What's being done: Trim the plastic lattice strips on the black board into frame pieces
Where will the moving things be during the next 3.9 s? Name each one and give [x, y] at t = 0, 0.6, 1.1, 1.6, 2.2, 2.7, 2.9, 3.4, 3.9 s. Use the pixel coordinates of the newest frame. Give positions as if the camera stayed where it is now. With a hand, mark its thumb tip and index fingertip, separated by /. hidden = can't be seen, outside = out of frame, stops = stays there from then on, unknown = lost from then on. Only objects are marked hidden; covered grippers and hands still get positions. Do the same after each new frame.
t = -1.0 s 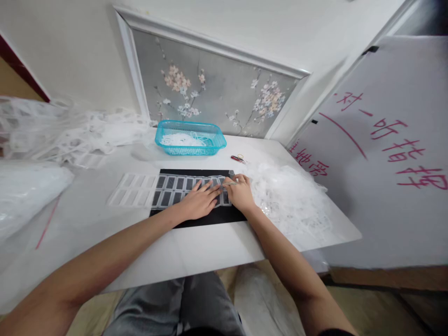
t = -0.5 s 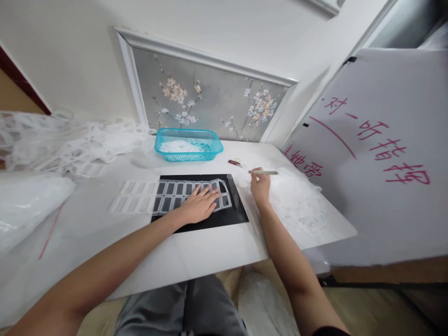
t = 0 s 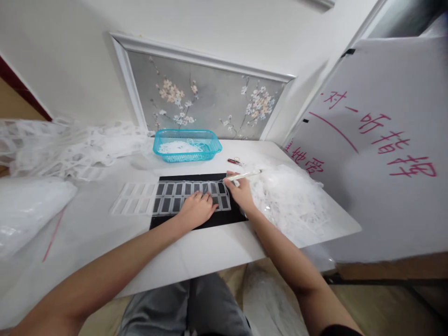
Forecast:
white craft knife: [243, 175] [230, 180] [224, 184] [223, 183] [223, 181] [221, 183] [215, 187] [265, 168] [220, 181]
right hand: [227, 179]/[226, 175] [217, 188]/[214, 186] [221, 189]/[215, 188] unknown

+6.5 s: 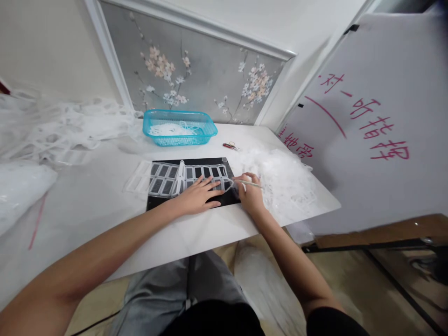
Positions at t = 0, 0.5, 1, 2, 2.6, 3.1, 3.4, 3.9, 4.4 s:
white craft knife: [246, 183] [242, 182] [241, 180] [239, 178] [238, 180] [270, 168] [257, 174] [235, 183] [240, 181]
right hand: [240, 181]/[233, 180] [227, 185]/[226, 187] unknown

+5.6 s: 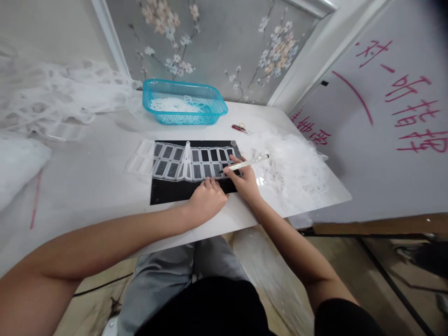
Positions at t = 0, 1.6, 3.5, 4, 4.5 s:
white craft knife: [246, 163] [274, 157] [237, 143] [236, 144] [242, 139]
translucent white plastic lattice strip: [185, 161] [184, 162] [196, 158] stops
left hand: [225, 192]/[217, 183] [213, 160]/[213, 153] unknown
right hand: [224, 170]/[223, 171] [253, 157]/[250, 158] [222, 150]/[219, 149] [221, 150]/[219, 150] [225, 144]/[223, 146]

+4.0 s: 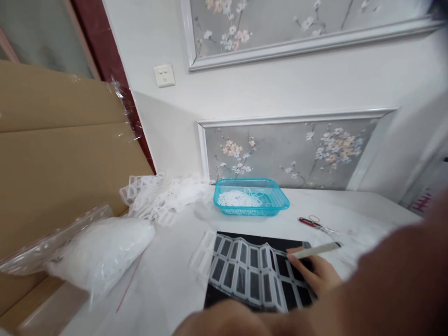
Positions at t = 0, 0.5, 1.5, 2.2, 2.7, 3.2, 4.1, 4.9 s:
white craft knife: [315, 250] [322, 245] [347, 240] [295, 249] [289, 257] [288, 253] [287, 247] [382, 241]
translucent white plastic lattice strip: [252, 272] [252, 272] [257, 262] [250, 263] [253, 262] hidden hidden hidden
right hand: [293, 256]/[289, 253] [296, 249]/[294, 250] [325, 245]/[323, 246] [282, 253]/[281, 245] [282, 257]/[273, 258] unknown

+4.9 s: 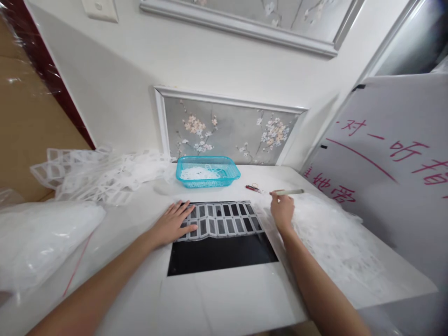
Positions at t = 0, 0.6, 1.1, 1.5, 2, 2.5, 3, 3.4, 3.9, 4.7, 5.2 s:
white craft knife: [287, 192] [249, 203] [237, 207] [237, 207] [220, 213] [225, 210] [281, 189] [267, 192] [227, 204] [220, 209] [252, 193]
right hand: [272, 192]/[269, 192] [233, 208]/[232, 205] [223, 213]/[221, 210] [223, 212]/[221, 212] [218, 215]/[214, 214] [224, 212]/[219, 212] [273, 192]/[270, 191] [250, 193]/[249, 193] [214, 211]/[214, 210] [213, 212]/[210, 213] [246, 195]/[242, 193]

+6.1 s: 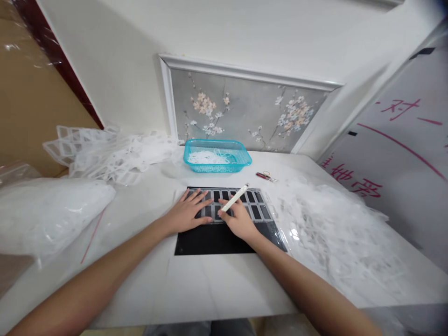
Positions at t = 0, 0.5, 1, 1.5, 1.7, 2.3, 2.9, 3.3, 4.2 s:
white craft knife: [234, 199] [233, 201] [228, 208] [292, 182] [259, 193] [244, 201] [241, 202] [233, 206] [243, 200]
right hand: [219, 210]/[218, 202] [219, 213]/[217, 207] [225, 208]/[219, 210] [273, 187]/[271, 188] [247, 202]/[244, 200] [230, 212]/[228, 210] [230, 212]/[227, 208] [230, 211]/[224, 210] [229, 209]/[229, 214]

